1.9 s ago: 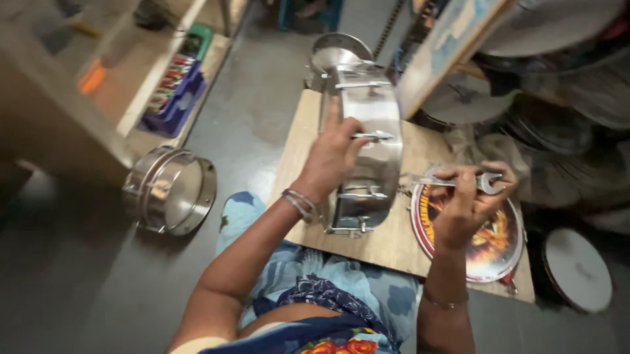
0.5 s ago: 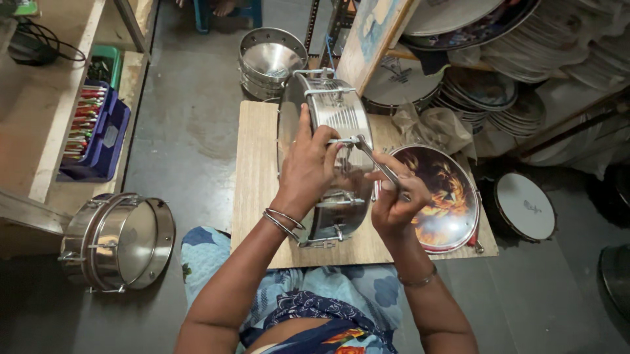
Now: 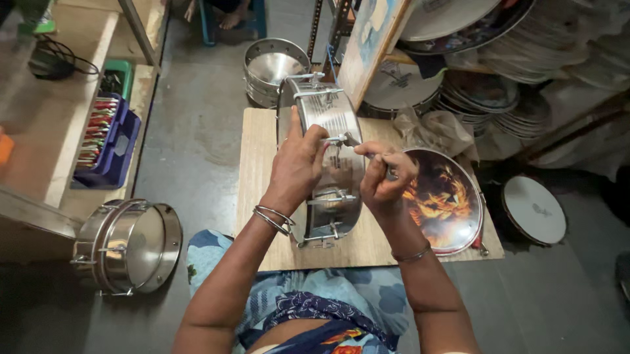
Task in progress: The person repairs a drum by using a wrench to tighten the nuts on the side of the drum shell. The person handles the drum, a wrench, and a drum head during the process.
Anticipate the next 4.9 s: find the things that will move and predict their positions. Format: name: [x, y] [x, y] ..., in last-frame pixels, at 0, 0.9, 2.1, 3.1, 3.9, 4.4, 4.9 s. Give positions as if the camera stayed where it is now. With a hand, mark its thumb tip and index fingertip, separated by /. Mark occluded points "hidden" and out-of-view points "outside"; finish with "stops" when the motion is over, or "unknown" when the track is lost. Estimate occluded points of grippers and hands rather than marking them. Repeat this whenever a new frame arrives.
steel drum with tension rods: [321, 157] [325, 158] [328, 145] [326, 138] [322, 136] [331, 138] [328, 131]
silver open-ended wrench: [371, 157] [374, 133] [379, 190] [370, 146] [367, 168] [403, 144] [375, 164]
left hand: [328, 143]/[324, 135] [331, 144]/[330, 137] [334, 118]/[330, 109] [336, 108]/[328, 86] [323, 100]/[322, 82] [344, 119]/[349, 100] [333, 97]/[334, 79]
right hand: [376, 155]/[385, 157] [376, 126]/[386, 119] [390, 189]/[399, 186] [372, 140]/[382, 132] [374, 174]/[382, 177] [413, 120]/[414, 111] [383, 174]/[394, 173]

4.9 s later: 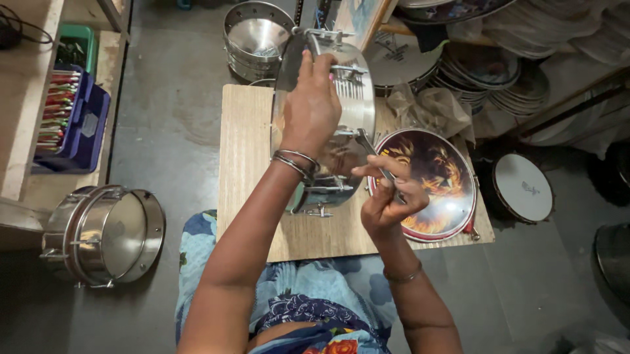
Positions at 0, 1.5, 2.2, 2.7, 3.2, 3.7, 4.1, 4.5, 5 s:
steel drum with tension rods: [324, 121] [321, 120] [317, 119] [308, 133] [308, 140] [323, 164] [328, 153] [326, 140] [325, 134]
silver open-ended wrench: [380, 165] [386, 152] [385, 108] [369, 114] [354, 126] [402, 92] [456, 129] [407, 164] [388, 168]
left hand: [330, 82]/[331, 61] [321, 74]/[320, 48] [311, 73]/[311, 45] [341, 188]/[318, 163] [312, 189]/[304, 180] [327, 190]/[318, 175] [333, 176]/[324, 163] [330, 152]/[325, 143] [330, 141]/[330, 131]
right hand: [389, 176]/[401, 177] [390, 158]/[399, 159] [391, 86]/[399, 83] [374, 87]/[383, 83] [357, 103]/[364, 97] [410, 58]/[417, 53] [497, 103]/[502, 98] [430, 165]/[441, 157] [395, 173]/[408, 174]

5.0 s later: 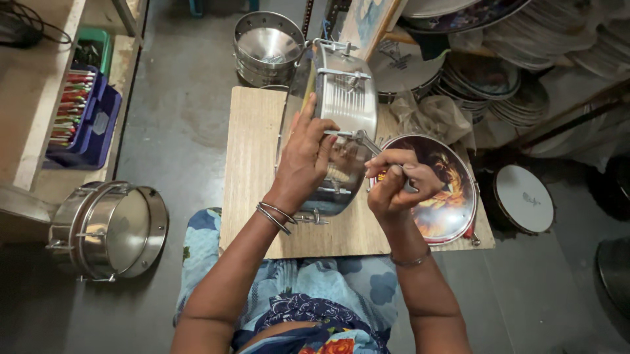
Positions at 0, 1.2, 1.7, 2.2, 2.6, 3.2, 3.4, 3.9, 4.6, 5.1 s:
silver open-ended wrench: [386, 160] [423, 133] [404, 138] [431, 143] [395, 163] [401, 115] [401, 115] [383, 149] [397, 103] [399, 134]
left hand: [333, 137]/[333, 127] [339, 139]/[339, 129] [334, 140]/[335, 130] [348, 150]/[349, 140] [344, 139]/[345, 130] [345, 144]/[348, 131] [341, 138]/[344, 127] [335, 130]/[338, 120] [341, 137]/[341, 126] [333, 131]/[336, 118]
right hand: [393, 166]/[404, 167] [446, 117]/[455, 110] [416, 124]/[429, 116] [462, 122]/[468, 112] [397, 160]/[411, 164] [410, 89]/[417, 81] [411, 88]/[420, 81] [387, 152]/[400, 156] [406, 67]/[411, 61] [409, 127]/[425, 122]

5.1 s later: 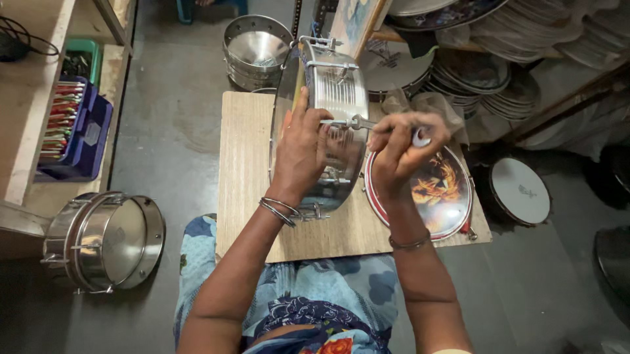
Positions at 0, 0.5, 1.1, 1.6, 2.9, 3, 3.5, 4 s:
steel drum with tension rods: [320, 127] [323, 127] [325, 127] [324, 127] [327, 139] [326, 139] [320, 151] [320, 133]
silver open-ended wrench: [389, 129] [407, 107] [424, 115] [389, 149] [379, 114] [376, 116] [414, 92] [390, 141]
left hand: [324, 129]/[326, 116] [333, 134]/[339, 120] [339, 140]/[343, 128] [342, 130]/[344, 118] [314, 183]/[316, 169] [306, 182]/[308, 173] [318, 169]/[313, 158] [327, 139]/[323, 128]
right hand: [399, 121]/[414, 115] [425, 88]/[432, 76] [450, 90]/[452, 84] [397, 148]/[410, 148] [386, 89]/[395, 81] [378, 93]/[387, 81] [444, 68]/[454, 52] [409, 131]/[420, 126]

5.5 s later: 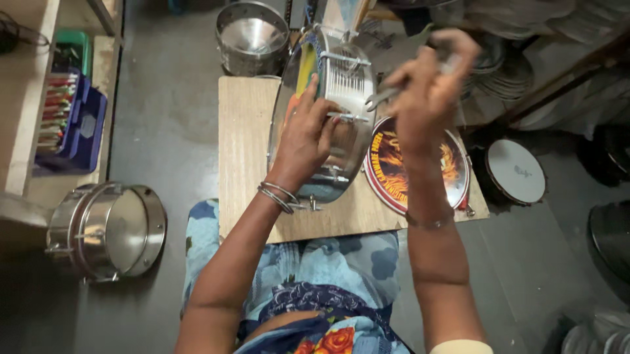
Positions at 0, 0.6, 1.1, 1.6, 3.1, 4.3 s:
steel drum with tension rods: [322, 116] [321, 111] [319, 116] [323, 130] [330, 119] [331, 129]
silver open-ended wrench: [408, 84] [389, 118] [376, 76] [365, 65] [387, 50] [386, 77]
left hand: [336, 120]/[335, 111] [334, 115]/[332, 103] [322, 121]/[319, 97] [63, 118]/[15, 88] outside [156, 92]/[133, 58]
right hand: [412, 51]/[419, 38] [400, 112]/[410, 109] [380, 48]/[386, 37] [358, 40]/[368, 28] [387, 19]/[397, 10] [390, 44]/[398, 39]

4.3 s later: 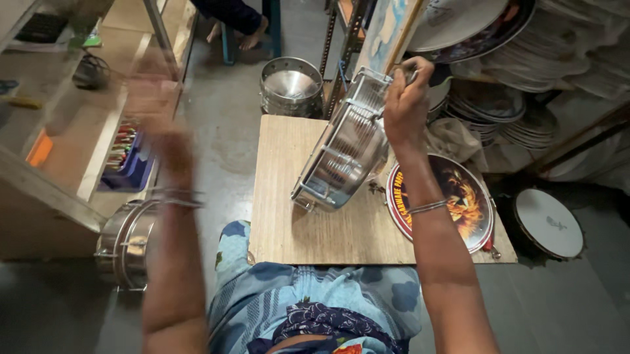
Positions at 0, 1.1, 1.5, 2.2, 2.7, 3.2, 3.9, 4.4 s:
steel drum with tension rods: [346, 141] [341, 134] [347, 139] [338, 163] [336, 152] [339, 147] [340, 153] [342, 147]
silver open-ended wrench: [396, 96] [384, 84] [392, 104] [412, 130] [381, 152] [387, 108] [389, 131] [385, 134]
left hand: [207, 97]/[193, 71] [327, 142]/[340, 119] [328, 180]/[321, 169] [341, 142]/[326, 136] [345, 138]/[333, 133] [340, 137]/[335, 132] [342, 136]/[336, 131] [347, 138]/[341, 129]
right hand: [400, 69]/[406, 65] [383, 58]/[390, 51] [395, 84]/[404, 68] [427, 112]/[440, 106] [382, 153]/[397, 151] [390, 86]/[399, 74] [389, 123]/[404, 113] [379, 127]/[391, 121]

